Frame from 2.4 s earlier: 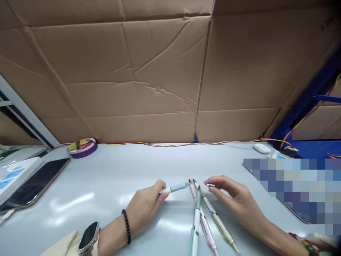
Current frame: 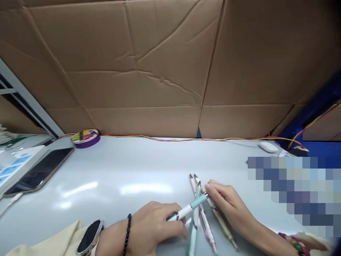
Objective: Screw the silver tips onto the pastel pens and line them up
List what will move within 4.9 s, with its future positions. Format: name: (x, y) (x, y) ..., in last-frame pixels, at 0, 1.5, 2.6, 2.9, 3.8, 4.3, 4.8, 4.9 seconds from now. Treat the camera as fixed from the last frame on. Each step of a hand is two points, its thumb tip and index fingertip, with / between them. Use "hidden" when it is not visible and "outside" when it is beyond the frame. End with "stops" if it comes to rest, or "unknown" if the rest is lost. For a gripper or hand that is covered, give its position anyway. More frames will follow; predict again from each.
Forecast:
blue pastel pen: (184, 212) (182, 189) (187, 185) (189, 176) (194, 171) stops
green pastel pen: (194, 222) (184, 198) (177, 186) (178, 187) (175, 185) stops
pink pastel pen: (203, 214) (178, 205) (179, 192) (178, 192) (176, 191) stops
yellow pastel pen: (215, 211) (187, 206) (184, 203) (187, 201) (186, 220) (182, 209) (180, 212) (180, 210)
silver pen tip: (206, 194) hidden hidden hidden (212, 187) stops
silver pen tip: (196, 176) hidden (210, 210) (217, 206) (214, 220) (209, 212) (205, 205) (202, 204)
silver pen tip: (191, 176) hidden (200, 199) stops
left hand: outside/(187, 241) (180, 236)/(185, 192) (170, 198)/(172, 200) (171, 198)/(173, 203) (184, 223)/(177, 209) (177, 206)/(175, 209) (179, 221)/(184, 213) (177, 215)/(184, 213)
right hand: (205, 184)/(218, 205) (207, 193)/(194, 177) (202, 190)/(197, 187) (208, 187)/(206, 196) (205, 200)/(219, 217) (201, 194)/(218, 211) (205, 207)/(204, 209) (204, 209)/(199, 204)

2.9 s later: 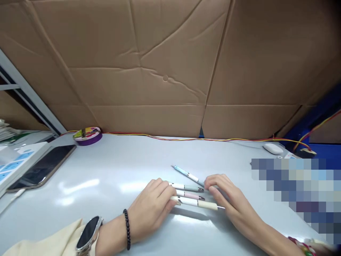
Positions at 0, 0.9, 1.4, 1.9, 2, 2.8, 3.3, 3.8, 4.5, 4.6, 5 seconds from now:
blue pastel pen: (192, 176) (197, 172) stops
yellow pastel pen: (190, 202) (188, 222) (185, 210) (182, 214) (182, 212) (180, 213) hidden hidden hidden hidden (184, 213)
silver pen tip: (221, 208) (218, 223) (213, 214) (209, 206) (206, 205) (209, 210) (204, 215) (214, 182) stops
left hand: (173, 199)/(174, 204) (186, 224)/(179, 209) (180, 207)/(177, 210) (181, 222)/(186, 214) (179, 216)/(186, 214) (179, 218)/(188, 207) (178, 215)/(194, 213) (174, 210)/(190, 207) (173, 209)/(190, 205) (175, 210)/(191, 203) (183, 212)/(184, 211)
right hand: (211, 188)/(209, 197) (209, 201)/(222, 220) (204, 195)/(221, 213) (208, 208)/(207, 211) (208, 211)/(202, 205) (207, 214)/(205, 213) (204, 217)/(204, 221) (217, 180)/(212, 181) (204, 206)/(199, 207) (203, 205)/(198, 208) (203, 211)/(198, 207)

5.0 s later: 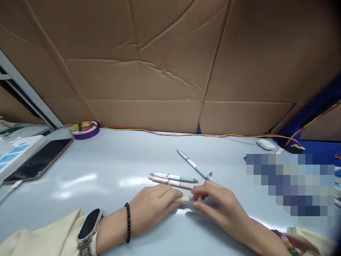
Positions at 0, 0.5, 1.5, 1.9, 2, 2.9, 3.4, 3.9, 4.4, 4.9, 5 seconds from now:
pink pastel pen: (174, 183) (177, 181) (178, 196) (177, 196) (177, 194) (177, 202) (178, 208) (173, 210) (172, 213) (175, 190) (174, 187)
yellow pastel pen: (179, 200) (172, 197) stops
silver pen tip: hidden (199, 184) (202, 195) (200, 195) (199, 193) (201, 203) (203, 212) (203, 217) (203, 217) (218, 171) (219, 173)
left hand: (179, 201)/(180, 201) (172, 194)/(181, 189) (177, 198)/(174, 196) (177, 197)/(173, 197) (176, 194)/(172, 197) (176, 202)/(181, 199) (179, 210)/(181, 206) (177, 215)/(195, 217) (177, 218)/(195, 218) (170, 194)/(182, 187) (171, 191)/(180, 187)
right hand: (197, 199)/(193, 196) (202, 185)/(199, 187) (204, 193)/(200, 188) (201, 193)/(195, 189) (200, 193)/(197, 191) (206, 203)/(201, 211) (214, 216)/(203, 219) (207, 223)/(203, 224) (212, 220)/(204, 224) (223, 173)/(219, 173) (222, 174)/(219, 173)

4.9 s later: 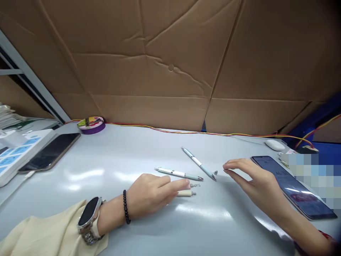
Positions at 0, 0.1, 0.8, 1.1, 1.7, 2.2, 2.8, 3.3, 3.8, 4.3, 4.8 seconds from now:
green pastel pen: (179, 174) (179, 174) (179, 174) (179, 174) (185, 201) (181, 196) (184, 202) (183, 201) (182, 209) (185, 206) (185, 208)
pink pastel pen: (180, 186) (179, 183) (174, 188) (168, 188) stops
silver pen tip: (224, 169) (224, 171) (220, 176) stops
silver pen tip: (200, 178) (200, 178) (200, 178) (200, 178) (210, 206) (202, 194) (201, 201) (204, 200) (203, 207) (204, 202) (205, 205)
left hand: (175, 190)/(187, 184) (176, 187)/(184, 183) (176, 191)/(179, 186) (177, 191)/(182, 187) (181, 200)/(189, 193) (179, 198)/(187, 192) (178, 202)/(187, 195) (179, 204)/(192, 195) (179, 216)/(193, 208) (183, 209)/(199, 200) (183, 210)/(199, 206)
right hand: (229, 172)/(225, 171) (227, 172)/(224, 172) (222, 178)/(217, 174) (213, 178)/(208, 171) (216, 208)/(210, 206) (203, 198)/(198, 192) (203, 200)/(199, 198) (207, 202)/(207, 203) (205, 211)/(206, 212) (205, 206)/(205, 206) (207, 208)/(207, 209)

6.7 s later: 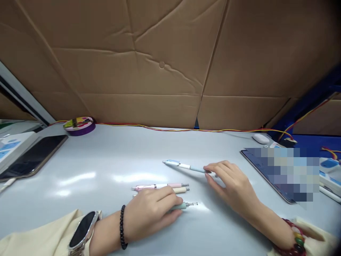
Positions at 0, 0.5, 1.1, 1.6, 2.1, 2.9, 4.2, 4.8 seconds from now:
blue pastel pen: (186, 167) (179, 177) (186, 172) (178, 199) (179, 200) (178, 200) (176, 198) (166, 185)
green pastel pen: (174, 207) (176, 207) (178, 204) hidden hidden hidden hidden (164, 202)
silver pen tip: hidden hidden (206, 179) (201, 196) (200, 198) (200, 199) (202, 197) (212, 183)
left hand: (180, 209)/(180, 207) (181, 209)/(183, 207) (181, 204)/(177, 202) (179, 200)/(172, 197) (177, 200)/(181, 193) (180, 201)/(176, 199) (175, 198)/(184, 192) (169, 185)/(171, 184)
right hand: (208, 175)/(204, 173) (200, 195)/(196, 200) (209, 182)/(208, 181) (205, 200)/(201, 199) (200, 195)/(193, 192) (201, 194)/(198, 192) (203, 200)/(203, 198) (213, 189)/(213, 187)

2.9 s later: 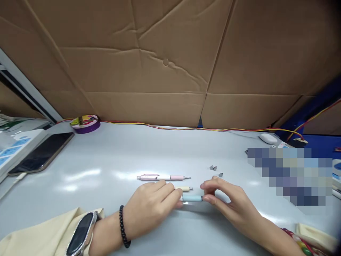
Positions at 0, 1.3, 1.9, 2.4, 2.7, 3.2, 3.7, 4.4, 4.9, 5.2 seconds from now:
blue pastel pen: (181, 198) (179, 196) (169, 183) stops
silver pen tip: (204, 198) (206, 196) (216, 183) (214, 186) (214, 186) (213, 186) (204, 183) (195, 202) (198, 203) (202, 185)
left hand: (184, 200)/(180, 197) (178, 196)/(188, 190) (172, 183)/(175, 182) (174, 182)/(175, 182) (176, 181)/(180, 178) (176, 183)/(176, 163) (170, 178)/(175, 161) (180, 203)/(176, 170) (182, 210)/(176, 170) (181, 209)/(176, 171)
right hand: (205, 193)/(202, 191) (207, 199)/(207, 198) (218, 188)/(217, 186) (216, 190)/(215, 189) (215, 190)/(214, 189) (215, 190)/(213, 189) (210, 187)/(205, 185) (197, 203)/(189, 200) (199, 206)/(189, 202) (203, 189)/(196, 186)

